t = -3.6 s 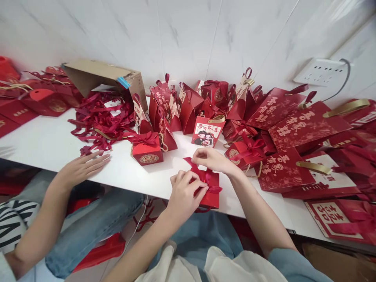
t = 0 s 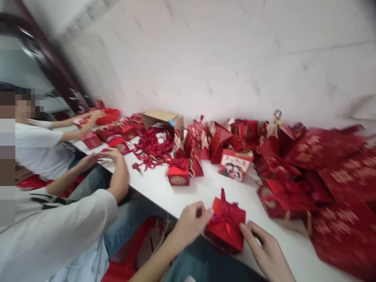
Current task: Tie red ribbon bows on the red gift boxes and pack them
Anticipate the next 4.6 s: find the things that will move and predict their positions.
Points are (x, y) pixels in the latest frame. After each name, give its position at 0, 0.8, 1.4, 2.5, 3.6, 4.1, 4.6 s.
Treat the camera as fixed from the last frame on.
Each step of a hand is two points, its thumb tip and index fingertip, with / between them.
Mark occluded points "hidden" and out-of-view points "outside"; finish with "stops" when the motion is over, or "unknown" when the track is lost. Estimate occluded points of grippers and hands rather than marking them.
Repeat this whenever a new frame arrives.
small square red gift box: (226, 226) (225, 221) (226, 221) (234, 218) (235, 227) (235, 217) (237, 219)
red satin ribbon: (226, 215) (226, 215) (226, 215) (233, 203) (228, 222) (227, 218) (237, 220)
left hand: (210, 210)/(204, 221) (211, 204)/(205, 215) (207, 233)/(209, 196) (206, 202)/(212, 200) (217, 212)/(217, 216) (221, 214)/(222, 212) (226, 207)/(229, 210)
right hand: (240, 228)/(250, 247) (243, 220)/(249, 242) (238, 259)/(250, 209) (253, 240)/(246, 195) (252, 214)/(249, 204) (226, 246)/(224, 229) (242, 249)/(235, 247)

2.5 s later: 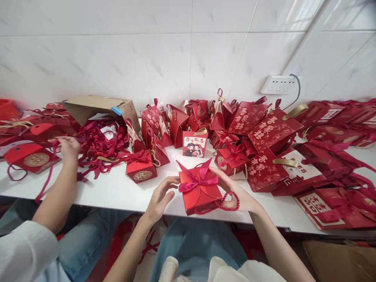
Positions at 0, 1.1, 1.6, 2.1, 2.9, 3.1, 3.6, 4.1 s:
red satin ribbon: (197, 180) (197, 197) (195, 194) (202, 193) (198, 194) stops
left hand: (174, 189)/(179, 185) (186, 193)/(187, 196) (190, 193)/(190, 191) (192, 186)/(195, 186) (195, 184)/(195, 181) (197, 185)/(196, 183) (195, 185)/(194, 184) (196, 189)/(196, 189)
right hand: (216, 202)/(206, 169) (213, 182)/(210, 175) (197, 219)/(194, 205) (209, 213)/(204, 215) (201, 187)/(198, 185) (202, 187)/(198, 184) (203, 186)/(201, 188) (202, 187)/(200, 189)

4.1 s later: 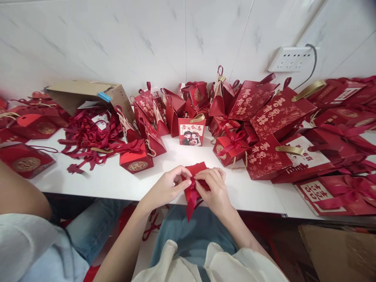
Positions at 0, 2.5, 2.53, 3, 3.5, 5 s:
left hand: (191, 180)/(191, 180) (8, 131)/(40, 127) (3, 132)/(37, 128) (133, 149)/(138, 142) (187, 180)/(185, 179) (178, 180)/(178, 178)

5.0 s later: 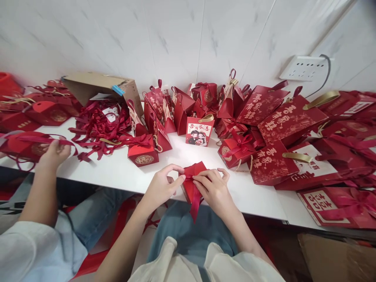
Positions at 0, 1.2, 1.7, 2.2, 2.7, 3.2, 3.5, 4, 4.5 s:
red satin ribbon: (194, 185) (193, 183) (191, 184) (192, 180) (199, 178) (195, 179) stops
right hand: (196, 179)/(193, 179) (198, 175)/(195, 174) (193, 176)/(192, 179) (206, 167)/(205, 172) (211, 177)/(214, 184) stops

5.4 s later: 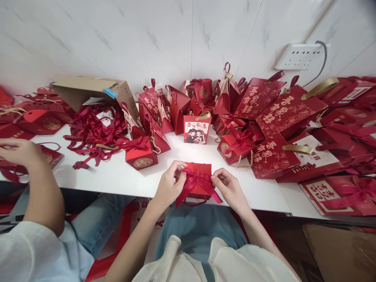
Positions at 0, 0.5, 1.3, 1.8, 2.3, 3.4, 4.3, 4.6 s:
small square red gift box: (197, 180) (197, 182) (197, 182) (196, 182) (197, 182) (197, 180) (206, 182) (207, 181)
red satin ribbon: (196, 178) (197, 179) (195, 178) (196, 179) (196, 179) (196, 177) (205, 177) (206, 177)
left hand: (184, 173)/(186, 170) (183, 173)/(190, 174) (186, 173)/(188, 171) (184, 167)/(181, 173) (184, 170)/(179, 182) (181, 167)/(177, 179) (196, 173)/(195, 166) (194, 171)/(196, 172)
right hand: (211, 175)/(214, 181) (211, 175)/(215, 182) (211, 175)/(213, 182) (211, 171)/(214, 181) (209, 172)/(215, 182) (211, 201)/(212, 162) (210, 196)/(219, 162) (209, 196)/(218, 162)

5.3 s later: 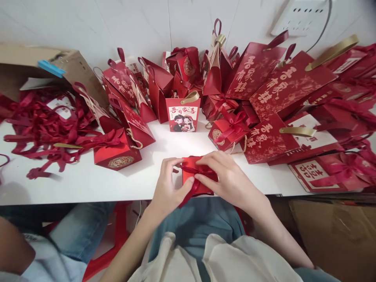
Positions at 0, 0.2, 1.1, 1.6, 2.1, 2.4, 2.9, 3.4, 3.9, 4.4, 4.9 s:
small square red gift box: (197, 176) (199, 175) (200, 188) (202, 216) (199, 235) (192, 204) (191, 164) (195, 178) stops
red satin ribbon: (196, 174) (199, 175) (199, 179) (200, 197) (194, 153) (191, 192) (190, 159) (194, 175) stops
left hand: (188, 177)/(183, 162) (185, 190)/(177, 188) (134, 179)/(130, 189) (111, 156)/(109, 175) (158, 94)/(185, 117) (98, 126)/(98, 147) (185, 159)/(176, 162) (182, 181)/(172, 190) (184, 182)/(171, 191) (175, 189)/(175, 193) (176, 179)/(177, 176)
right hand: (201, 174)/(199, 167) (221, 179)/(225, 181) (258, 156)/(264, 167) (296, 120)/(279, 127) unknown

